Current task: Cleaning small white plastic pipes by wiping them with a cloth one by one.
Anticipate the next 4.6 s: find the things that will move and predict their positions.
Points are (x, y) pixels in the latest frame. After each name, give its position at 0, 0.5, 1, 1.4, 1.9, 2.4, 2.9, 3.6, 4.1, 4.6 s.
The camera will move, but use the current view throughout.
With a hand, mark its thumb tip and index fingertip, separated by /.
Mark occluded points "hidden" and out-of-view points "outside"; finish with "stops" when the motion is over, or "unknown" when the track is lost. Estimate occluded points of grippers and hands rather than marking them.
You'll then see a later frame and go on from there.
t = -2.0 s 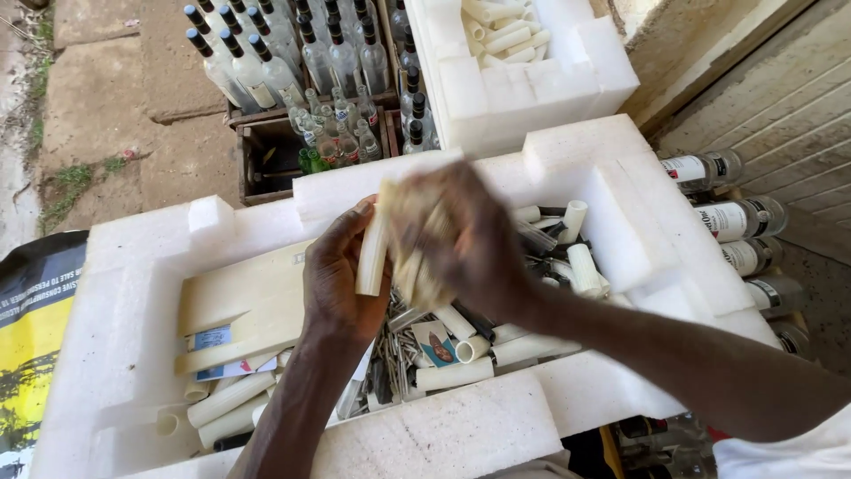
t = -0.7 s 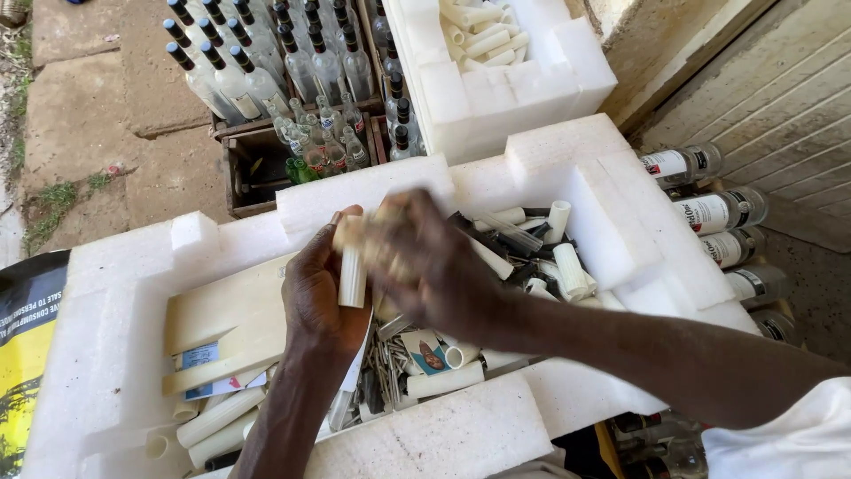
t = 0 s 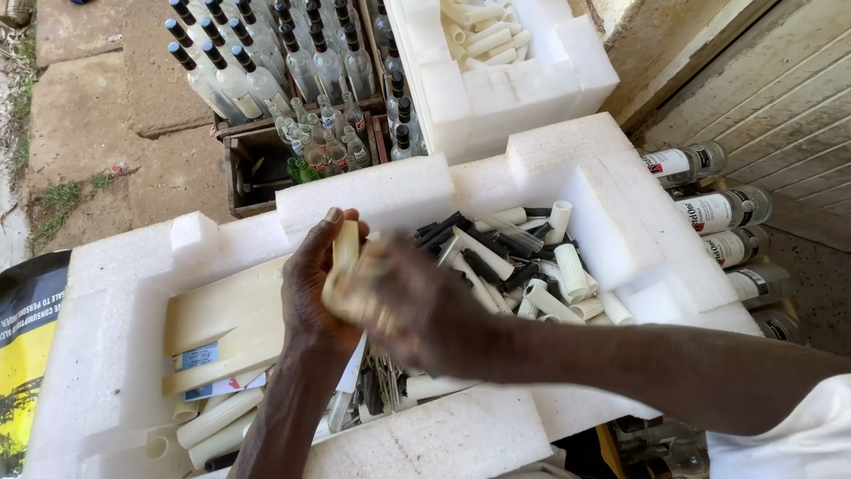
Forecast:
crumpled beige cloth: (356, 295) (377, 252) (404, 206) (385, 218) (361, 255) (344, 305) (350, 295) (383, 247) (349, 309) (343, 312)
right hand: (360, 318)/(337, 283) (372, 272)/(349, 242) (399, 211)/(387, 183) (381, 223)/(365, 192) (356, 275)/(338, 251) (339, 329)/(325, 306) (356, 316)/(333, 289) (375, 258)/(360, 225) (356, 334)/(335, 302) (351, 336)/(330, 309)

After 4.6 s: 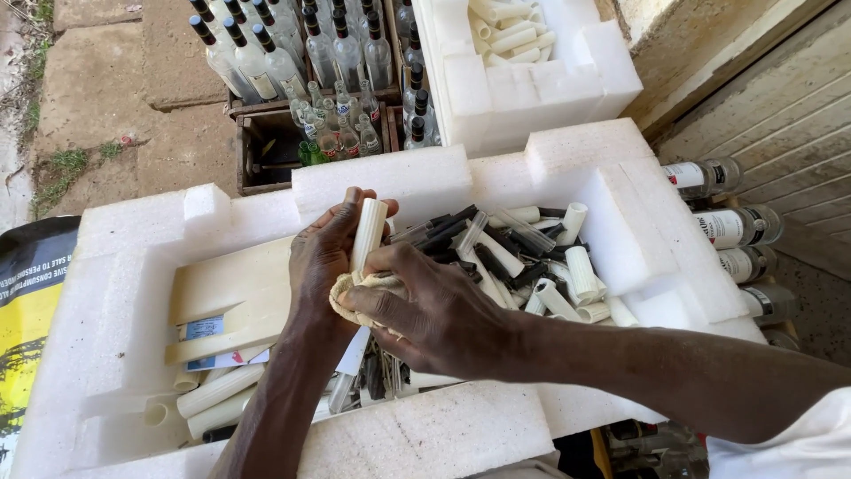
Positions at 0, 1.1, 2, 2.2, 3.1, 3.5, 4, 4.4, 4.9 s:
crumpled beige cloth: (359, 295) (409, 224) (408, 220) (368, 289) (359, 296) (361, 293) (380, 264) (400, 223) (371, 276)
left hand: (355, 190)/(369, 200) (355, 188)/(381, 197) (375, 202)/(381, 187) (360, 207)/(373, 192) (357, 210)/(368, 197) (360, 199)/(370, 198) (356, 204)/(374, 184) (356, 215)/(377, 188) (366, 207)/(382, 193)
right hand: (364, 321)/(348, 291) (402, 235)/(393, 201) (396, 229)/(391, 193) (367, 311)/(351, 277) (368, 309)/(353, 276) (365, 316)/(348, 284) (370, 281)/(361, 244) (389, 236)/(383, 203) (378, 297)/(359, 259)

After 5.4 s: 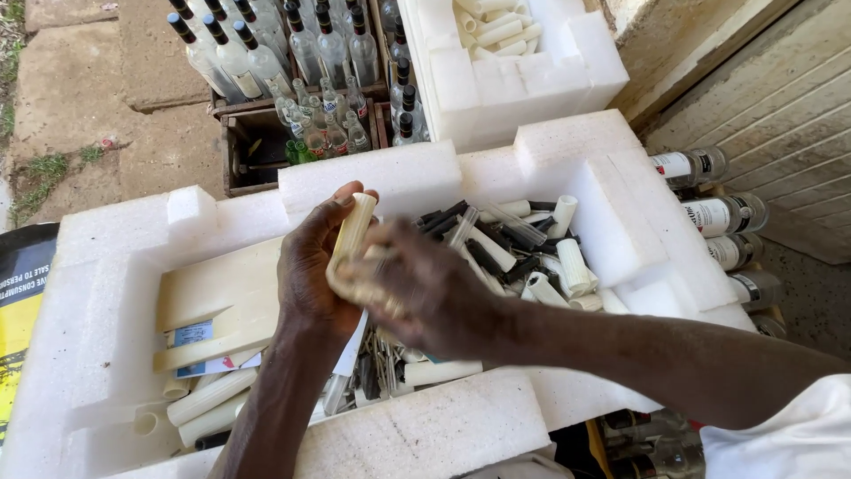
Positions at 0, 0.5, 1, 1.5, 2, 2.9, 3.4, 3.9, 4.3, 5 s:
crumpled beige cloth: (359, 282) (351, 294) (378, 240) (398, 216) (377, 246) (350, 304) (362, 273) (385, 224) (370, 261) (356, 286)
right hand: (356, 301)/(344, 265) (355, 313)/(340, 285) (371, 259)/(360, 229) (390, 224)/(386, 191) (368, 265)/(361, 232) (356, 326)/(337, 294) (366, 288)/(344, 256) (377, 237)/(372, 200) (368, 276)/(354, 243) (362, 303)/(344, 273)

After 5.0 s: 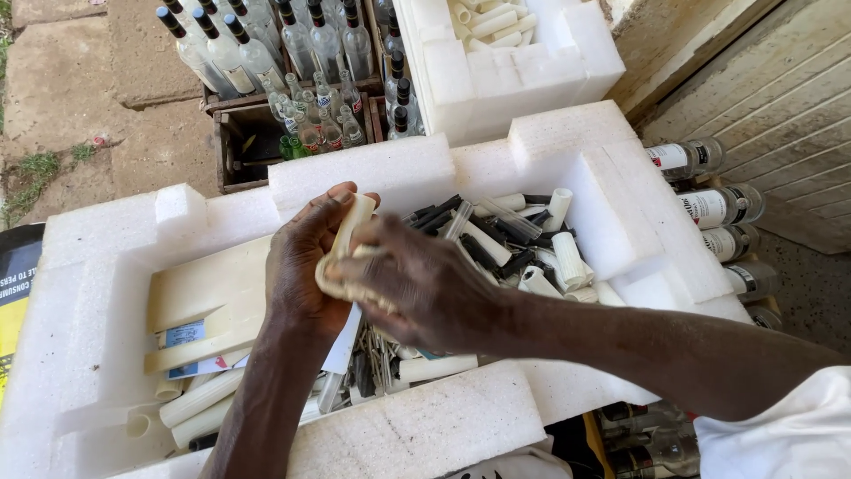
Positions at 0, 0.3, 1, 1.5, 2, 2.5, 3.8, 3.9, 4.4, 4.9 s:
crumpled beige cloth: (347, 279) (353, 276) (380, 230) (368, 254) (347, 281) (364, 244) (372, 235) (388, 214) (373, 246) (355, 274)
right hand: (354, 297)/(335, 267) (358, 296)/(340, 259) (370, 251)/(362, 214) (366, 274)/(349, 237) (348, 303)/(335, 269) (361, 258)/(346, 227) (367, 253)/(352, 218) (380, 222)/(372, 184) (368, 259)/(355, 227) (351, 295)/(344, 258)

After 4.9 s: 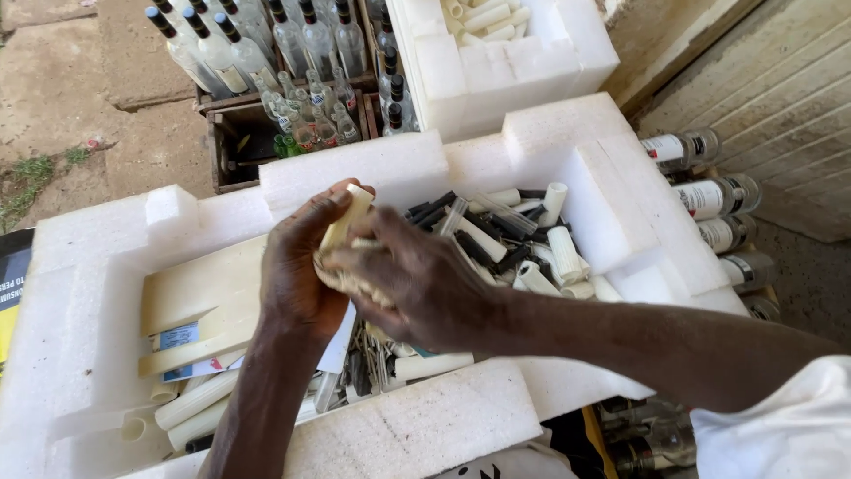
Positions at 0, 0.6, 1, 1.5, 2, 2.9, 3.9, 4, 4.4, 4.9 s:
small white ribbed plastic pipe: (342, 228) (336, 242) (338, 234) (340, 234) (337, 234) (335, 240) (338, 247) (340, 243) (339, 244) (338, 234)
crumpled beige cloth: (347, 274) (368, 222) (368, 221) (354, 260) (339, 287) (358, 239) (367, 227) (352, 268) (362, 255) (343, 275)
left hand: (348, 202)/(356, 189) (337, 195)/(353, 185) (330, 189)/(351, 178) (333, 194)/(348, 182) (331, 198)/(351, 189) (331, 201)/(356, 189) (333, 202)/(355, 190) (331, 201)/(355, 193) (330, 204)/(353, 188) (336, 195)/(350, 190)
right hand: (345, 295)/(335, 258) (362, 236)/(355, 200) (361, 232)/(349, 195) (356, 276)/(334, 241) (345, 304)/(323, 274) (356, 254)/(338, 219) (359, 242)/(352, 205) (357, 282)/(334, 250) (357, 267)/(341, 236) (351, 287)/(327, 257)

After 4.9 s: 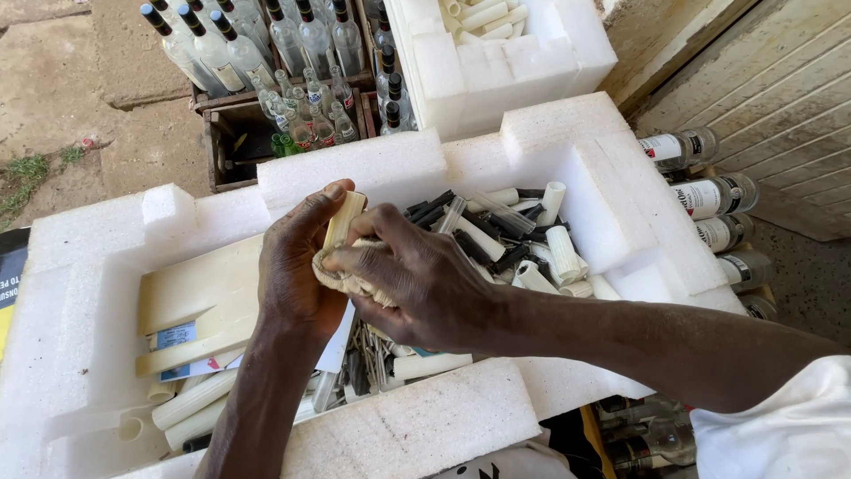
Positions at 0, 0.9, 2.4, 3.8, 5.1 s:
crumpled beige cloth: (344, 273) (339, 287) (370, 219) (368, 225) (349, 297)
left hand: (338, 193)/(351, 189) (324, 196)/(343, 191) (336, 184)/(356, 187) (334, 190)/(356, 187) (316, 192)/(339, 189)
right hand: (353, 285)/(330, 255) (348, 303)/(327, 273) (362, 232)/(356, 191) (359, 240)/(355, 200) (348, 314)/(335, 281)

